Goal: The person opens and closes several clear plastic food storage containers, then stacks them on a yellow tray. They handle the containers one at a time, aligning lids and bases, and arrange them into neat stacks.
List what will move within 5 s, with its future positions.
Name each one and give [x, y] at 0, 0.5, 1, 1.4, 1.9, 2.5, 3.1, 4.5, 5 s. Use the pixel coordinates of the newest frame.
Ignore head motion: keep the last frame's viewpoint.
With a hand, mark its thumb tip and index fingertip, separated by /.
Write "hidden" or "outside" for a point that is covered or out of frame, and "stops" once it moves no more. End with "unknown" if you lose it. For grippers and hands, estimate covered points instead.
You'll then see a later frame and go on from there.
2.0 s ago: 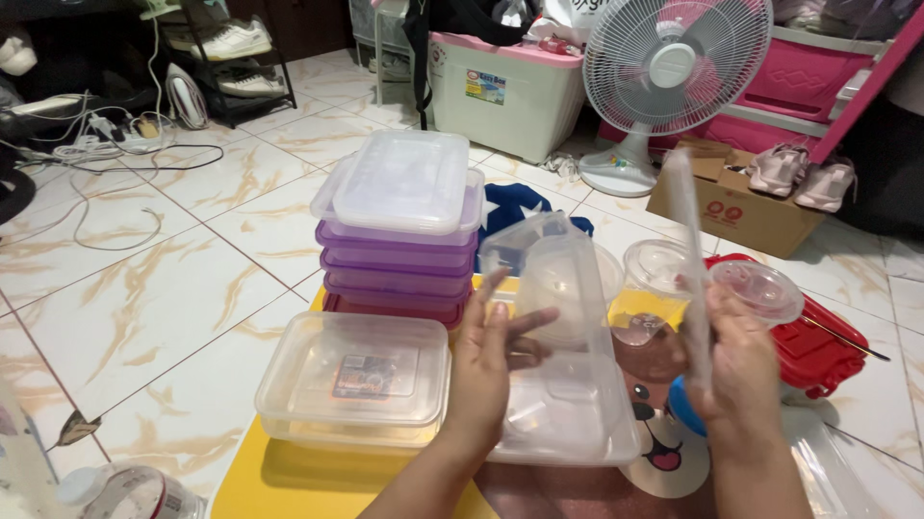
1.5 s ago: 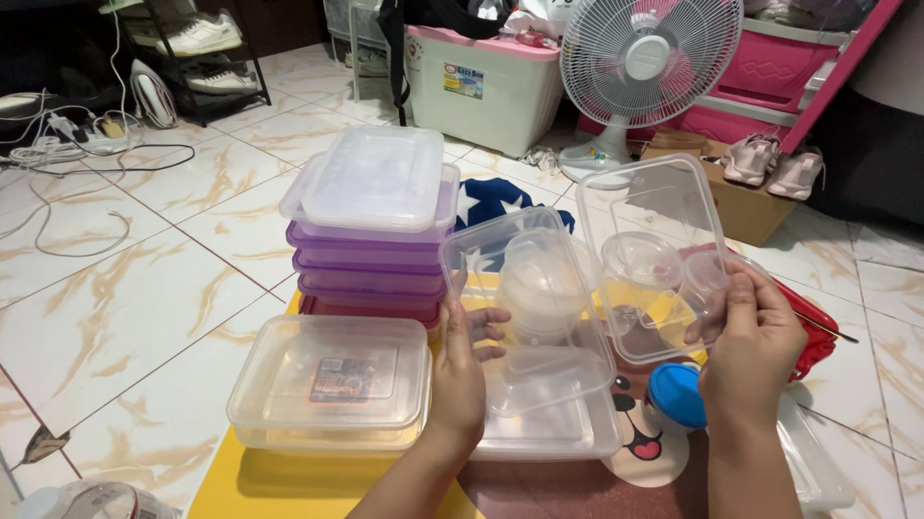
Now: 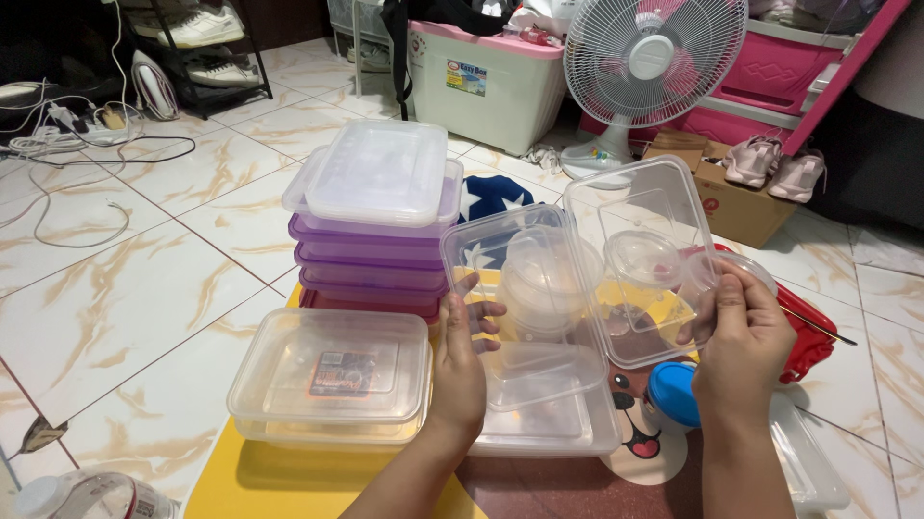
clear rectangular container base: [525, 307] [510, 300] [500, 289] [518, 288] [542, 307] [550, 314] [553, 330] [325, 367] [325, 367]
clear rectangular lid: [642, 261] [570, 274] [488, 311] [518, 326] [545, 302] [552, 307] [551, 321] [325, 344] [325, 344]
clear rectangular container base: [543, 418] [543, 418] [543, 418] [543, 418] [543, 418] [543, 418] [543, 418] [543, 418] [529, 391]
clear rectangular lid: [543, 405] [543, 405] [543, 405] [543, 405] [543, 405] [543, 405] [543, 405] [543, 405] [527, 379]
left hand: [450, 299]/[479, 278] [458, 299]/[470, 280] [461, 299]/[457, 271] [481, 309]/[475, 272] [493, 313]/[489, 284] [523, 324]/[499, 280] [505, 325]/[495, 283] [362, 301]/[357, 276] [484, 439]/[488, 433]
right hand: [730, 278]/[711, 263] [664, 308]/[658, 283] [513, 393]/[516, 364] [515, 374]/[571, 276] [548, 337]/[609, 270] [551, 333]/[601, 275] [626, 330]/[597, 286] [532, 464]/[518, 438] [535, 455]/[533, 436]

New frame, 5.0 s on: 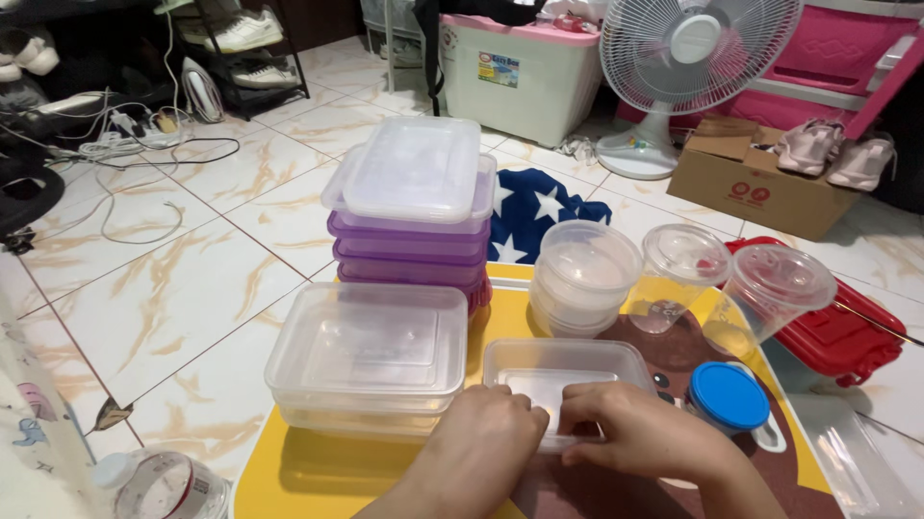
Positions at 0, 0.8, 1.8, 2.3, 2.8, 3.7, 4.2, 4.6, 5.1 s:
clear rectangular container base: [566, 392] [560, 350] [534, 357] [526, 355] [526, 357] [554, 359] [551, 360] [557, 363] [638, 360]
clear rectangular lid: [566, 381] [581, 342] [415, 170] [547, 195] [640, 240] [658, 258] [660, 257] [667, 258] [717, 212]
left hand: [520, 439]/[523, 433] [595, 386]/[545, 298] [501, 329]/[565, 334] [484, 327]/[566, 320] [449, 334]/[536, 288] [456, 337]/[550, 297] [453, 338]/[549, 297] [458, 339]/[553, 299] [626, 430]/[545, 326]
right hand: [572, 457]/[570, 437] [610, 367]/[578, 361] [476, 176]/[471, 167] [646, 181]/[665, 177] [719, 295]/[713, 266] [733, 324]/[715, 299] [729, 324]/[711, 300] [738, 314]/[718, 294] [723, 305]/[739, 276]

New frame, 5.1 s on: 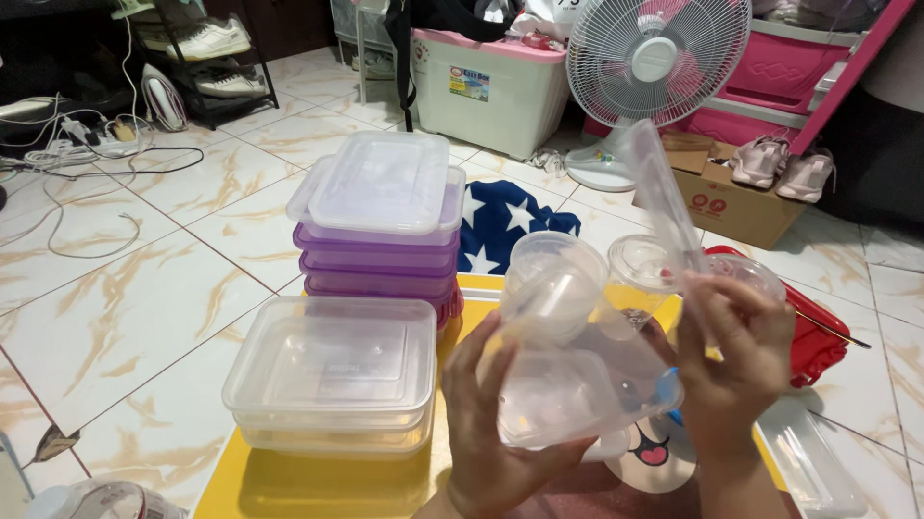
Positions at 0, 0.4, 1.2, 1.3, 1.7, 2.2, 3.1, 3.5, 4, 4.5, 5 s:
clear rectangular container base: [577, 368] [556, 349] [555, 347] [555, 347] [540, 376] [511, 357] [508, 358] [513, 352] [505, 350] [524, 325] [321, 342]
clear rectangular lid: [670, 223] [645, 234] [639, 240] [639, 240] [660, 224] [631, 252] [618, 259] [565, 304] [516, 344] [529, 314] [321, 329]
left hand: [588, 436]/[508, 335] [574, 408]/[523, 320] [576, 408]/[524, 323] [574, 407]/[522, 324] [551, 428]/[508, 325] [442, 339]/[521, 314] [423, 341]/[509, 309] [458, 361]/[486, 307] [463, 360]/[494, 307] [470, 350]/[510, 325] [552, 423]/[563, 396]
right hand: [677, 311]/[690, 284] [646, 320]/[642, 288] [645, 324]/[636, 289] [646, 326]/[639, 290] [702, 296]/[702, 275] [694, 296]/[676, 277] [684, 303]/[665, 278] [610, 365]/[607, 330] [542, 490]/[530, 375] [559, 406]/[572, 335] [401, 398]/[361, 372]

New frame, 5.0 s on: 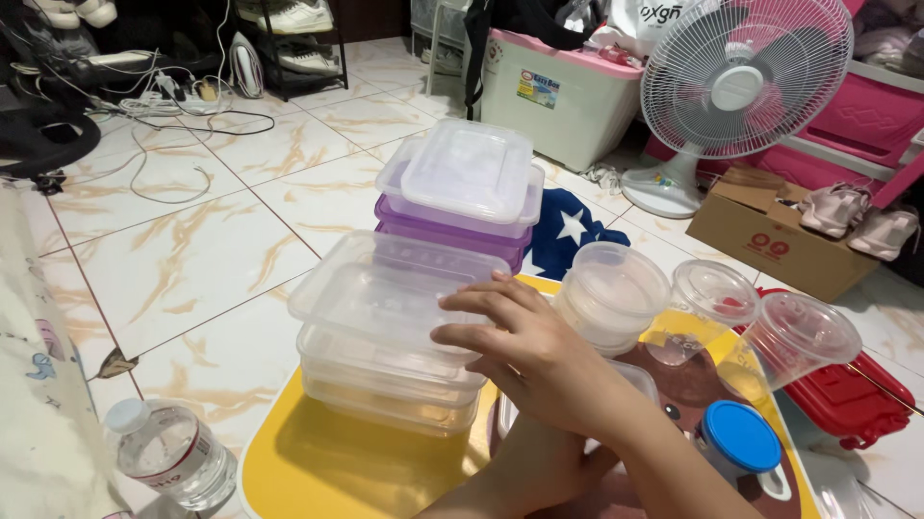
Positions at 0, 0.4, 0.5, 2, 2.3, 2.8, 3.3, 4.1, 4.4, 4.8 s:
clear rectangular container base: [614, 396] [614, 396] [614, 396] [591, 395] [595, 394] [590, 349] [609, 350] [592, 337] [593, 333] [588, 329]
clear rectangular lid: [614, 385] [614, 385] [614, 385] [595, 383] [600, 384] [601, 342] [473, 180] [464, 171] [540, 125] [674, 231]
left hand: [611, 422]/[620, 399] [610, 482]/[604, 463] [602, 471]/[602, 460] [625, 424]/[620, 404] [638, 432]/[624, 402] [607, 393]/[589, 331] [556, 343]/[620, 355] [528, 330]/[599, 346] [530, 336]/[603, 341] [517, 336]/[600, 330]
right hand: [470, 370]/[439, 337] [548, 348]/[531, 311] [577, 346]/[560, 317] [650, 425]/[639, 410] [652, 389]/[642, 373] [655, 432]/[651, 411] [526, 234]/[522, 216] [528, 167]/[531, 160] [628, 169]/[635, 167] [767, 291]/[792, 277]

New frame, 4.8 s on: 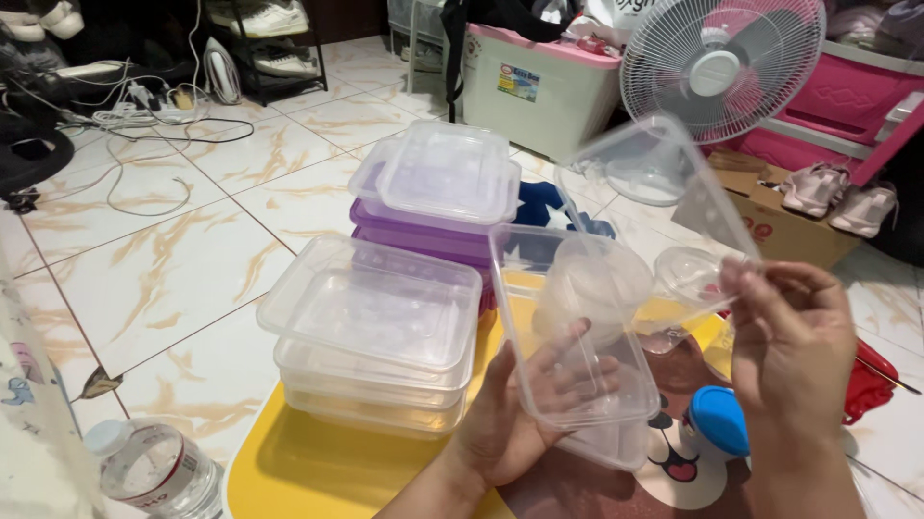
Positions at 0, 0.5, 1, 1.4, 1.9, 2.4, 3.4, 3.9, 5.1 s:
clear rectangular container base: [573, 326] [563, 323] [547, 312] [550, 315] [549, 314] [549, 314] [567, 325] [569, 324] [596, 338]
clear rectangular lid: [657, 223] [705, 230] [667, 252] [676, 249] [666, 252] [670, 255] [679, 260] [683, 259] [744, 281]
left hand: [503, 336]/[587, 326] [473, 346]/[577, 308] [482, 326]/[563, 306] [492, 326]/[567, 309] [499, 329]/[566, 307] [501, 331]/[565, 308] [487, 340]/[576, 318] [486, 340]/[580, 316] [610, 403]/[545, 317]
right hand: [751, 281]/[775, 266] [724, 329]/[707, 294] [730, 336]/[719, 301] [742, 337]/[730, 301] [735, 341]/[722, 300] unknown

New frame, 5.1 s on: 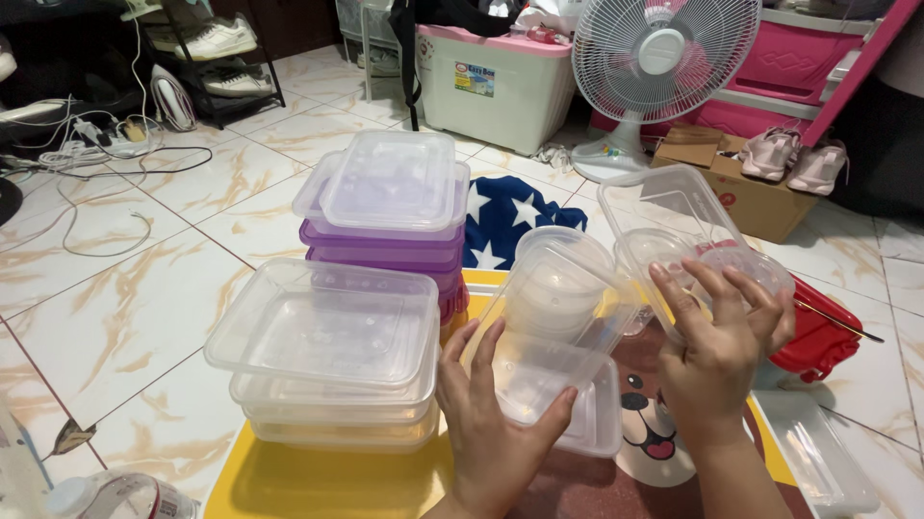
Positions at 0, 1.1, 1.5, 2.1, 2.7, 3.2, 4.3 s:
clear rectangular container base: [549, 334] [558, 335] [558, 335] [555, 345] [522, 324] [519, 323] [503, 310]
clear rectangular lid: [686, 259] [710, 263] [714, 264] [669, 223] [651, 241] [645, 243] [521, 317]
left hand: [571, 396]/[496, 321] [577, 406]/[505, 327] [577, 406]/[505, 327] [508, 381]/[529, 331] [496, 370]/[546, 324] [484, 363]/[544, 325] [482, 363]/[517, 316]
right hand: [682, 330]/[652, 274] [683, 325]/[659, 316] [686, 327]/[660, 319] [700, 298]/[717, 269] [698, 288]/[692, 261] [695, 289]/[688, 261] [555, 406]/[530, 351]

